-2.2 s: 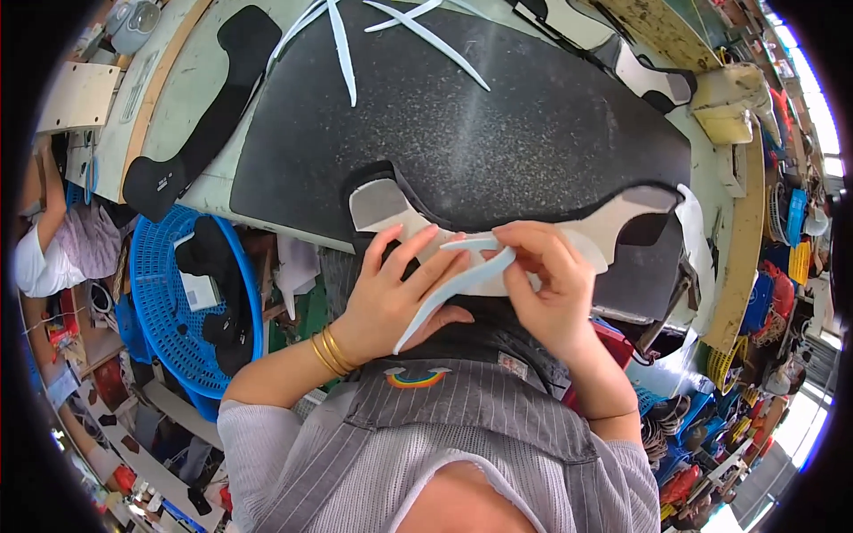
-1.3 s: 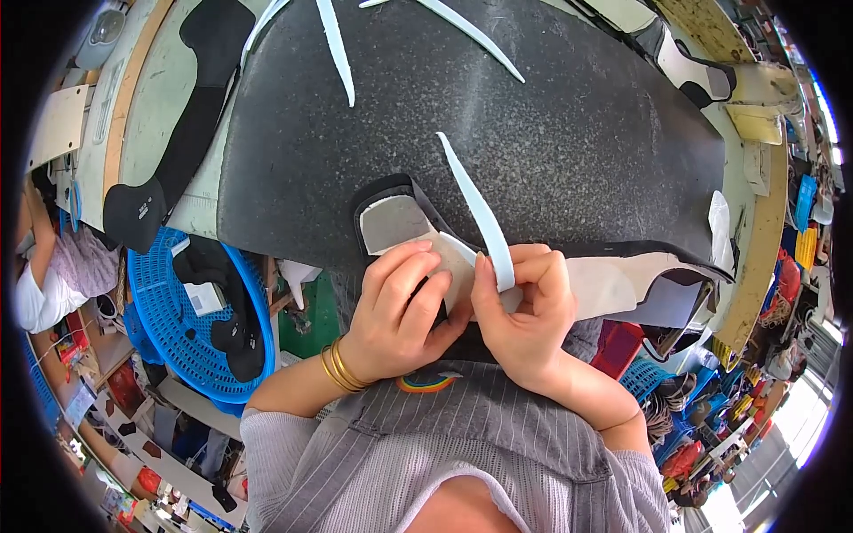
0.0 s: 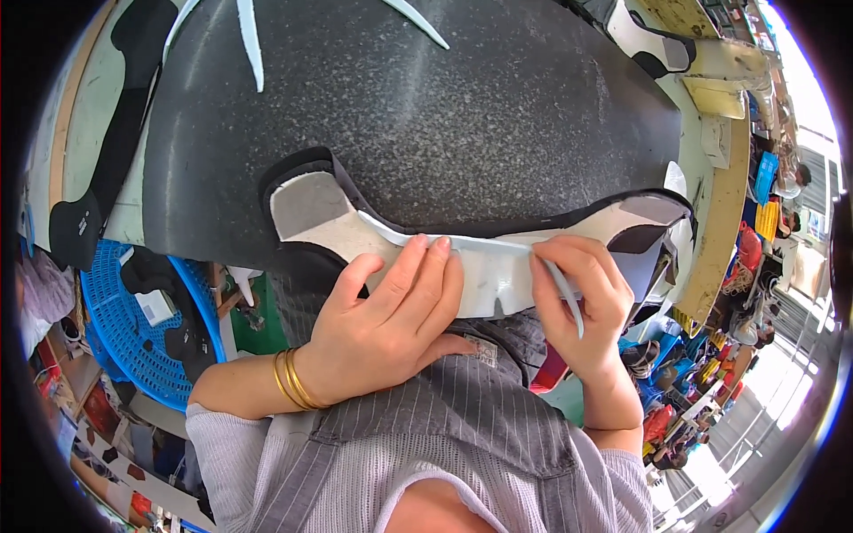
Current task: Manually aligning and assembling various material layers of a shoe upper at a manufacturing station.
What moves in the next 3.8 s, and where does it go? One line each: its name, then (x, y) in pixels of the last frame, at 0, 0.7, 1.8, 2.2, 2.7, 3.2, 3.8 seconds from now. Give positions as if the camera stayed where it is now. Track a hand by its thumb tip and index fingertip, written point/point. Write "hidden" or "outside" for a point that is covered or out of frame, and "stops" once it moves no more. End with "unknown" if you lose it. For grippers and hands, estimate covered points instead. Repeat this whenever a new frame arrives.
light blue foam strip: (496, 245) (475, 221) (491, 226) (561, 277) hidden hidden hidden
black shoe upper with lining: (486, 273) (483, 256) (490, 256) (553, 298) (485, 257) (490, 261) (510, 241)
left hand: (460, 337)/(451, 267) (511, 327)/(521, 249) (474, 304)/(501, 265) (489, 324)/(530, 331) (461, 229)/(482, 198) (450, 257)/(463, 236) (479, 299)/(505, 264)
right hand: (535, 264)/(537, 247) (566, 236)/(576, 226) (609, 177)/(628, 188) (662, 230)/(576, 231) (510, 264)/(510, 246) (524, 287)/(518, 253) (556, 289)/(552, 253)

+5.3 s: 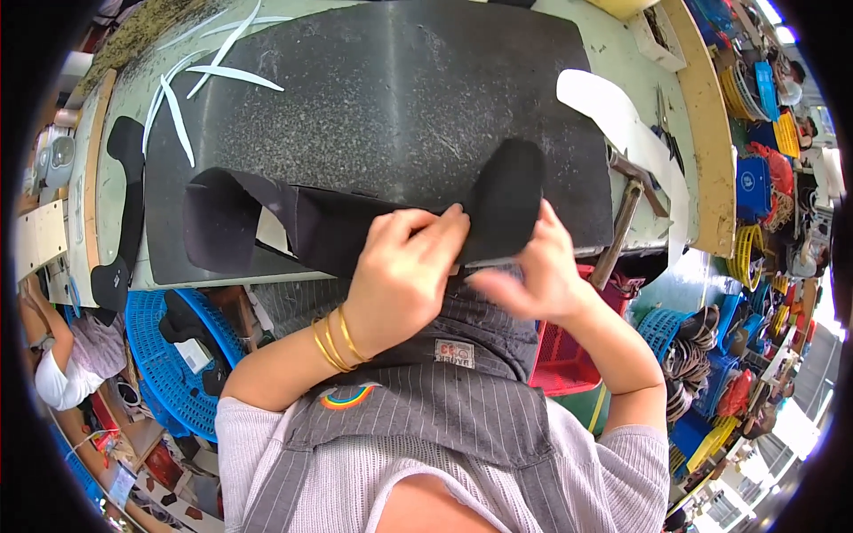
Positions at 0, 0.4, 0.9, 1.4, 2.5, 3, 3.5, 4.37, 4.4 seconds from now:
black shoe upper with lining: (367, 229) (376, 235) (381, 235) (385, 237) (370, 244) (372, 242) (363, 219) (372, 204) (382, 202)
left hand: (446, 258)/(460, 218) (459, 262)/(471, 225) (462, 264)/(479, 229) (462, 263)/(478, 216) (452, 275)/(482, 211) (457, 252)/(486, 202) (389, 300)/(388, 265) (328, 262)/(316, 227) (327, 263)/(316, 227)
right hand: (475, 269)/(487, 218) (500, 212)/(504, 202) (493, 196)/(496, 186) (489, 213)/(507, 194) (521, 207)/(531, 199) (511, 213)/(527, 181) (364, 327)/(358, 232) (362, 252)/(356, 236) (368, 257)/(361, 242)

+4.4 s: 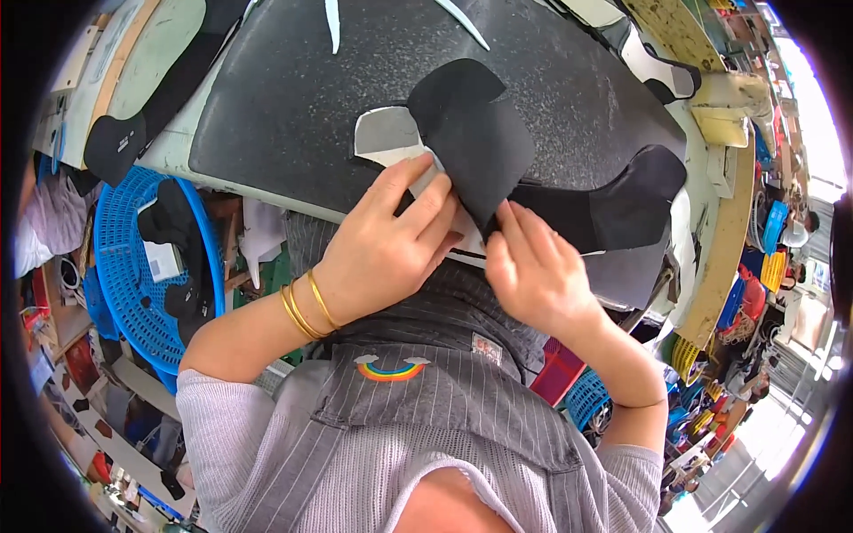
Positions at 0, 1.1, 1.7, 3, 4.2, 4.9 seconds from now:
black shoe upper with lining: (533, 211) (517, 215) (509, 212) (510, 214) (503, 223) (523, 223)
left hand: (434, 237)/(452, 200) (423, 87)/(406, 121) (404, 150)/(389, 139) (393, 143)/(403, 133) (381, 142)/(397, 102) (393, 114)/(388, 81)
right hand: (491, 251)/(501, 238) (416, 245)/(419, 167) (410, 234)/(417, 162) (408, 235)/(413, 163) (402, 246)/(409, 160) (420, 242)/(397, 148)

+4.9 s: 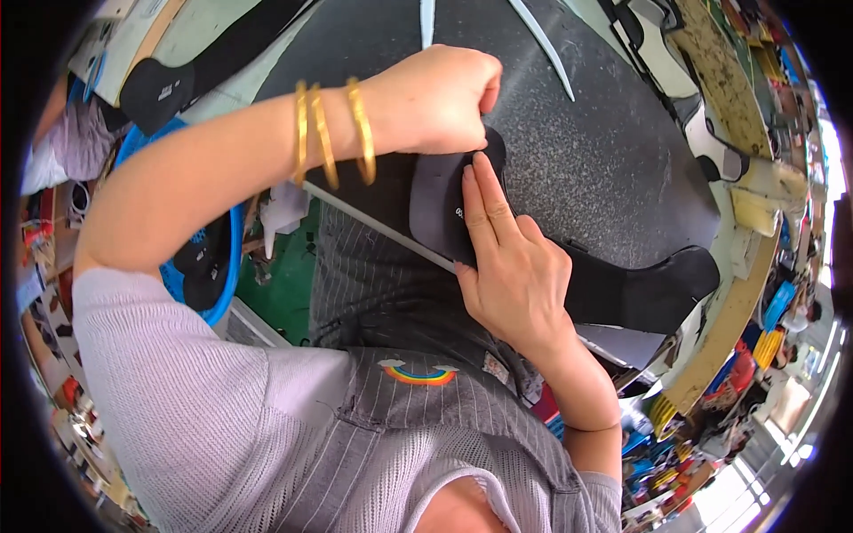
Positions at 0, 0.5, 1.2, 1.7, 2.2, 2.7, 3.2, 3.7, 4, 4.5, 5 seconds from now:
black shoe upper with lining: (573, 280) (561, 264) (559, 259) (568, 244) (596, 298) (431, 243) (497, 229) (568, 350) (558, 357) (546, 353) (495, 311)
left hand: (477, 136)/(479, 101) (476, 296)/(518, 224) (530, 313)/(563, 292) (550, 294)/(583, 278) (565, 301)/(599, 286) (338, 136)/(380, 81) (418, 177)/(467, 125) (542, 328)/(578, 278) (510, 335)/(540, 298) (500, 350)/(529, 313) (493, 303)/(525, 263)
right hand: (468, 269)/(475, 174) (526, 297)/(528, 270) (572, 330)/(603, 287) (575, 303)/(630, 264) (697, 322)/(702, 294) (550, 366)/(558, 338) (582, 329)/(562, 326) (613, 351)/(609, 325) (630, 342)/(627, 326) (617, 309)/(612, 295) (572, 298)/(601, 283)

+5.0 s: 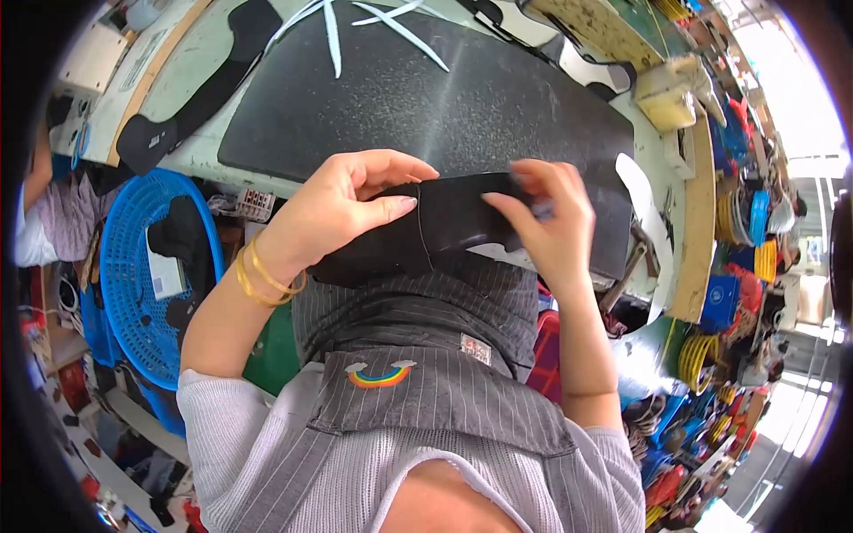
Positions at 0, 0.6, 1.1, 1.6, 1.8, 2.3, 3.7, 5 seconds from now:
black shoe upper with lining: (426, 227) (443, 217) (447, 219) (445, 225) (442, 224) (436, 217) (200, 77) (225, 78)
black and cream shoe upper: (553, 47) (553, 47) (553, 47) (553, 47) (553, 47) (553, 47) (553, 47) (487, 184)
left hand: (414, 205)/(431, 173) (429, 209)/(450, 179) (423, 214)/(422, 212) (426, 220)/(419, 217) (427, 220)/(420, 217) (431, 219)/(434, 201) (271, 41)/(249, 45) (476, 143)/(483, 125)
right hand: (490, 199)/(511, 181) (464, 266)/(463, 247) (473, 219)/(471, 208) (466, 220)/(460, 206) (465, 221)/(461, 208) (569, 255)/(580, 245) (515, 148)/(503, 167) (666, 182)/(670, 175)

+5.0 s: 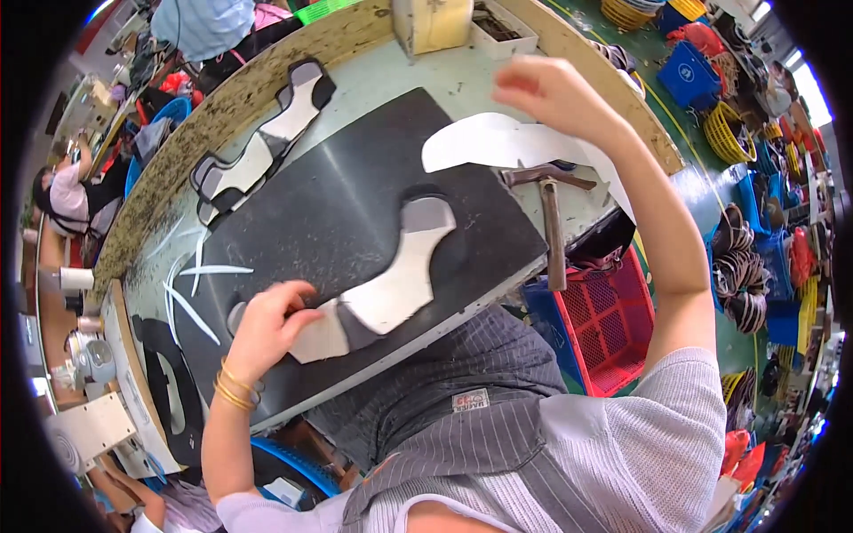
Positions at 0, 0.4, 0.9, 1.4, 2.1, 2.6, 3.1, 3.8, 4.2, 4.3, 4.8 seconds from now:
black and cream shoe upper: (353, 317) (352, 304) (352, 304) (352, 304) (352, 304) (368, 326) (355, 305) (355, 305) (366, 339) stops
white notched heel stiffener: (566, 147) (574, 153) (568, 145) (579, 99) (386, 333) (380, 251) (364, 336) (369, 330) (429, 388) (360, 343) (368, 337)
left hand: (310, 309)/(302, 287) (484, 182)/(486, 158) (485, 162)/(484, 152) (563, 173)/(532, 136) (424, 373)/(421, 358) (358, 368)/(316, 321) (335, 359)/(321, 338) (375, 363)/(337, 316) (266, 353)/(325, 309) (240, 355)/(320, 309) (334, 350)/(327, 329)
right hand: (499, 106)/(498, 88) (537, 143)/(535, 121) (569, 136)/(570, 125) (614, 27)/(610, 21) (494, 198)/(486, 183) (438, 244)/(423, 210) (392, 308)/(371, 283) (400, 304)/(375, 291) (416, 331)/(383, 329) (404, 309)/(375, 292) (398, 310)/(374, 295)

